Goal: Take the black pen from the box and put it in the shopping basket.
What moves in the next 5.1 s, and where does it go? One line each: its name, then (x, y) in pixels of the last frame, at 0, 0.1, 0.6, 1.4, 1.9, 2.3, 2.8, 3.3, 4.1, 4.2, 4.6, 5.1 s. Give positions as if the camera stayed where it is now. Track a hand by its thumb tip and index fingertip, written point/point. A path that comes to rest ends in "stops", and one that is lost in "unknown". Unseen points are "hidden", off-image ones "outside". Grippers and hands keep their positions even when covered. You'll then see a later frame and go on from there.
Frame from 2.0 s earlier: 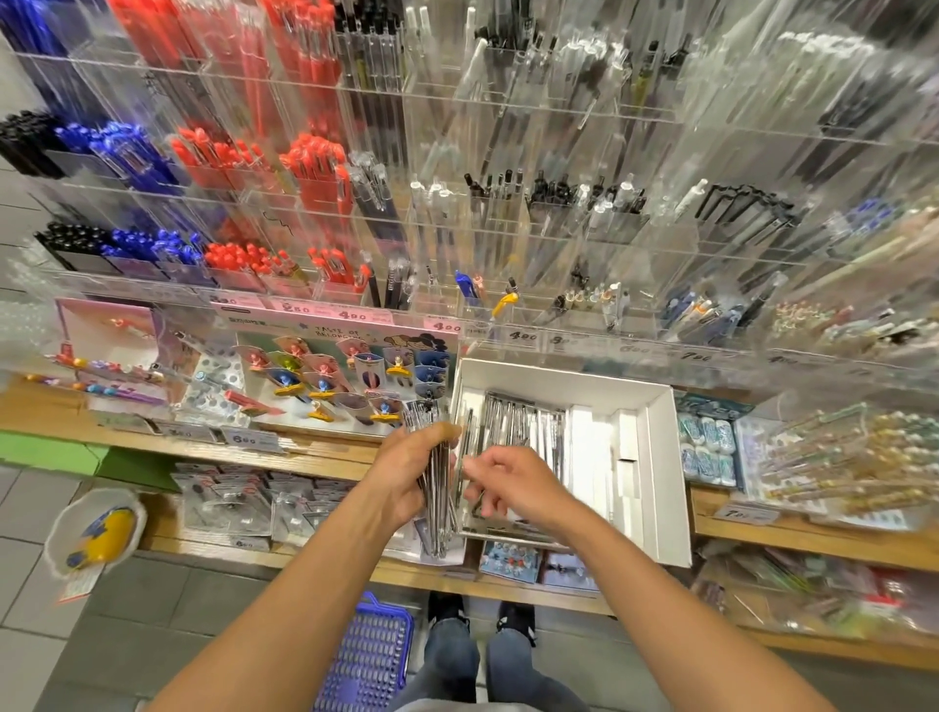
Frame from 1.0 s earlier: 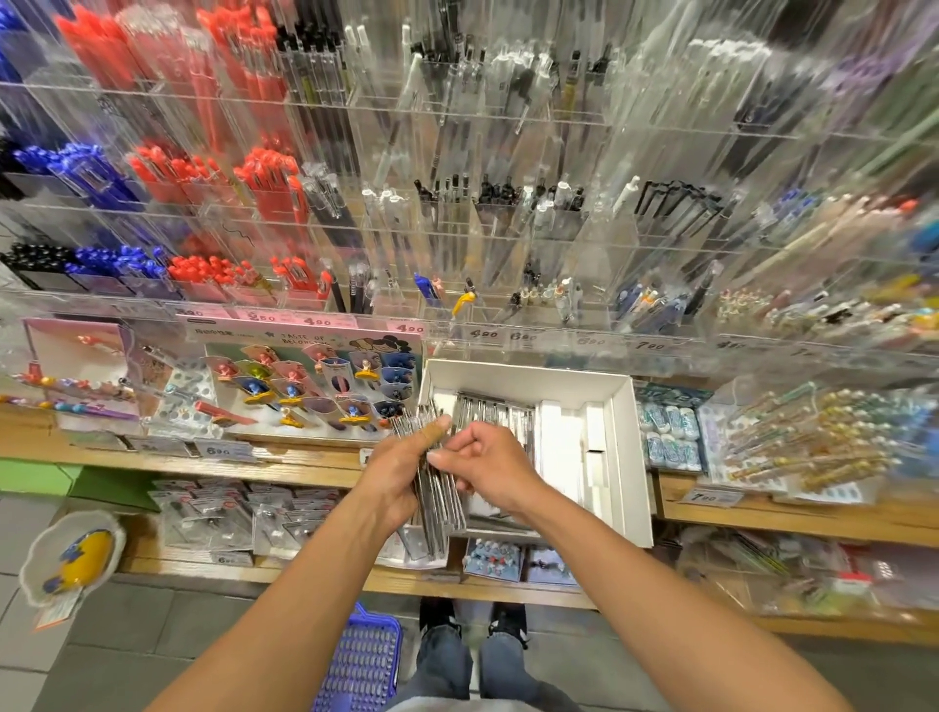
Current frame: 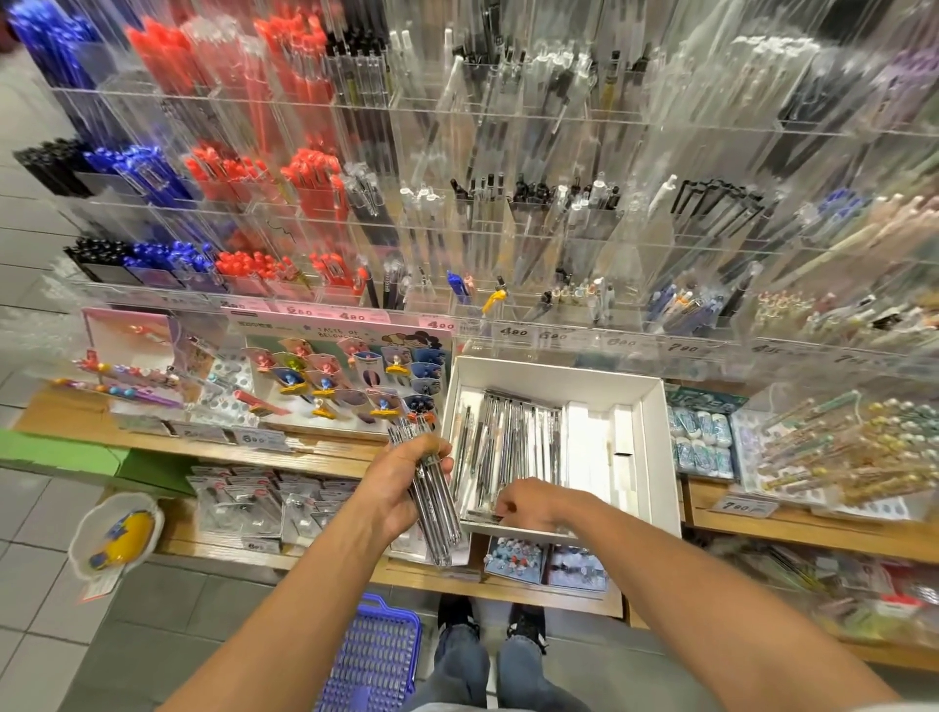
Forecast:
bunch of black pens: (430, 492) (427, 496) (451, 492) (429, 495) (464, 486) (434, 486) (405, 497) outside outside outside (351, 682) (348, 645)
black pen: hidden hidden (529, 515) (529, 515) (529, 515) (514, 518) (504, 475) (355, 623) (309, 704) (324, 685) (351, 635) hidden
left hand: (448, 446)/(450, 445) (448, 448)/(450, 447) (467, 433)/(473, 443) (444, 455)/(444, 448) (480, 434)/(490, 437) (448, 442)/(448, 441) (418, 448)/(420, 448) (282, 679)/(285, 682) outside outside (338, 663)/(339, 670) (345, 637)/(336, 662)
right hand: (501, 518)/(504, 514) (500, 514)/(514, 516) (459, 453)/(469, 452) (509, 511)/(504, 518) (468, 450)/(472, 449) (559, 505)/(550, 506) (513, 437)/(518, 446) (314, 584)/(343, 602) (311, 674)/(297, 686) (325, 665)/(309, 672) (355, 631)/(351, 619) (358, 635)/(350, 623)

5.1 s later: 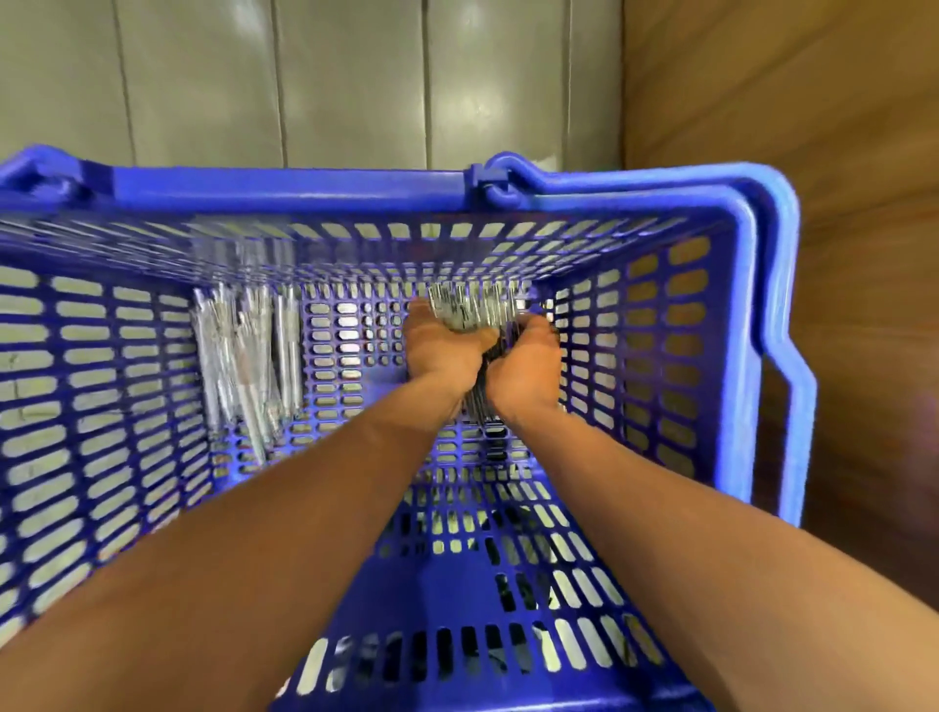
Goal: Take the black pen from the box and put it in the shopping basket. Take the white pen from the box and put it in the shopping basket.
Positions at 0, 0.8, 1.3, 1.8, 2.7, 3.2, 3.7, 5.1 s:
bunch of black pens: (477, 335) (479, 347) (495, 382) (495, 382) hidden hidden hidden hidden
left hand: (494, 327)/(431, 309) (443, 354)/(420, 322) (402, 411)/(421, 397) unknown
right hand: (504, 357)/(519, 325) (501, 378)/(537, 349) (542, 401)/(529, 399) unknown

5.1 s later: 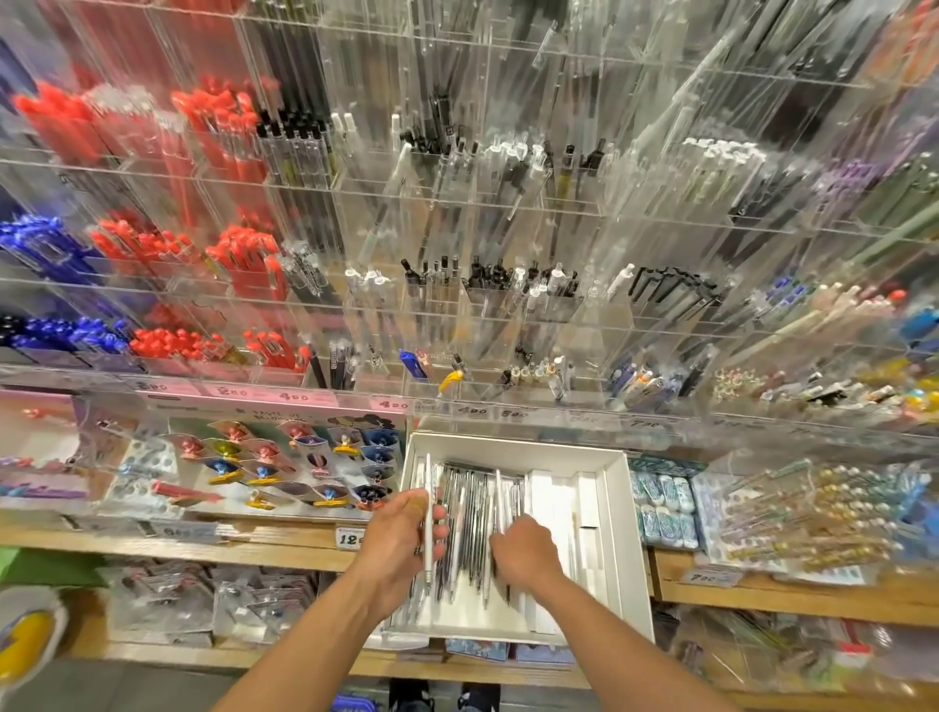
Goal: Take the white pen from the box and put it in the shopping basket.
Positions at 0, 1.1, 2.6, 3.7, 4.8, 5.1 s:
bunch of white pens: (428, 521) (417, 544) (434, 554) (429, 555) (432, 554) (443, 547)
left hand: (422, 499)/(437, 496) (439, 502)/(440, 505) (455, 512)/(455, 515) (451, 521)/(455, 522) (456, 524)/(460, 525) (480, 507)/(440, 505)
right hand: (497, 534)/(504, 543) (498, 542)/(503, 555) (534, 534)/(527, 562) (478, 545)/(492, 552) (468, 551)/(469, 552) (479, 520)/(479, 511)

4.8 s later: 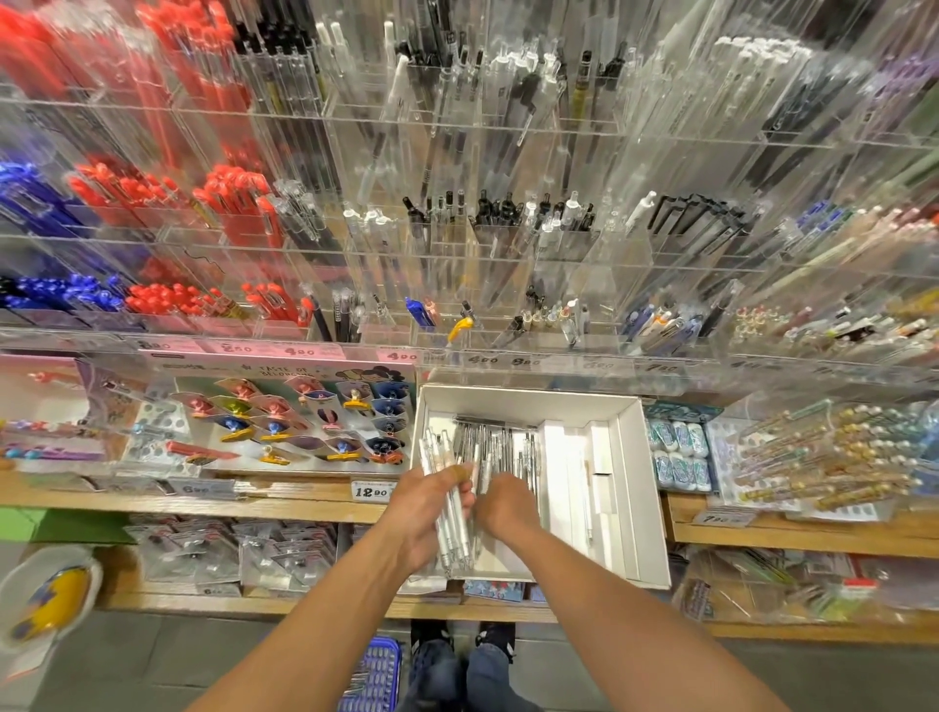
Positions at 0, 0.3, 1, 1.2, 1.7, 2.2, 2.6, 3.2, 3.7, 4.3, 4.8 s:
bunch of white pens: (448, 502) (458, 495) (456, 498) (452, 501) (458, 498) (454, 502) (454, 492) (391, 500) (390, 515) (376, 536) (395, 534)
left hand: (470, 473)/(474, 473) (494, 455)/(453, 456) (478, 474)/(475, 473) (475, 475)/(462, 472) (479, 471)/(476, 475) (479, 475)/(471, 475) (489, 451)/(471, 463) (420, 474)/(426, 469) (416, 484)/(419, 478) (402, 511)/(409, 506) (425, 502)/(429, 501)
right hand: (482, 500)/(483, 501) (493, 468)/(493, 459) (585, 505)/(576, 504) (587, 504)/(577, 502) (570, 486)/(567, 501) (576, 473)/(576, 479) (465, 469)/(463, 479) (477, 478)/(482, 492) (478, 499)/(489, 509) (486, 482)/(493, 502) (427, 496)/(429, 509)

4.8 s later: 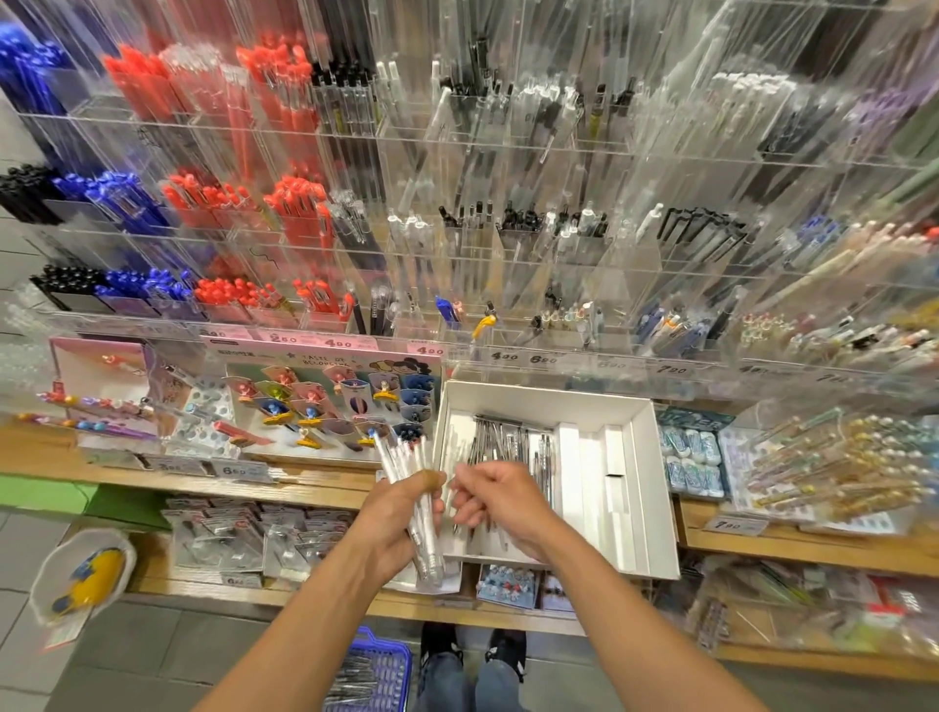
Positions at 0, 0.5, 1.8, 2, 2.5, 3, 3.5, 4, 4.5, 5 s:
bunch of white pens: (418, 511) (409, 516) (400, 525) (404, 523) (406, 513) (380, 519) (392, 517) (400, 506) (384, 512) (370, 512)
left hand: (447, 482)/(450, 483) (433, 489)/(436, 486) (424, 495)/(426, 493) (426, 497)/(427, 494) (434, 474)/(438, 484) (405, 496)/(407, 492) (414, 493)/(416, 490) (421, 468)/(424, 470) (410, 483)/(409, 474) (392, 483)/(393, 478)
right hand: (448, 477)/(450, 490) (506, 514)/(498, 513) (486, 493)/(486, 502) (491, 480)/(496, 495) (404, 508)/(426, 501) (462, 476)/(461, 490) (462, 485)/(465, 491) (411, 483)/(416, 473) (456, 450)/(458, 448) (465, 472)/(459, 440)

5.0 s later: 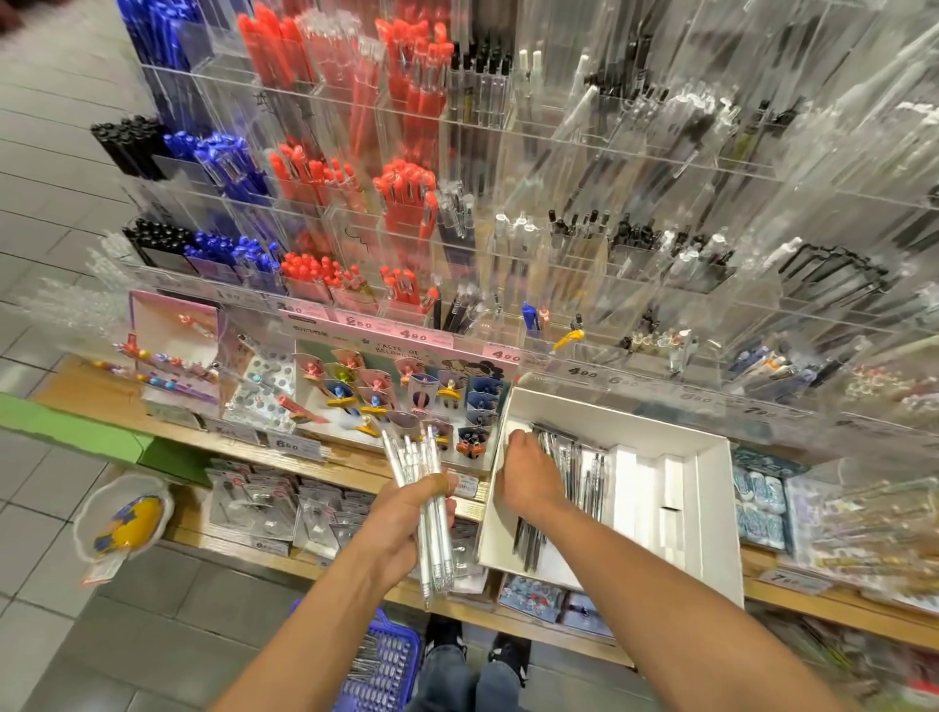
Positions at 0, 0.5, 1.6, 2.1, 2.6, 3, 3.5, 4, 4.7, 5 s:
bunch of white pens: (428, 512) (413, 523) outside outside outside outside outside outside stops
white pen: hidden (526, 479) outside outside outside outside outside hidden hidden hidden
left hand: (455, 487)/(453, 480) (441, 494)/(438, 488) outside outside outside outside outside outside outside outside
right hand: (516, 482)/(513, 447) (521, 456)/(517, 467) outside outside outside outside outside outside outside (214, 691)/outside

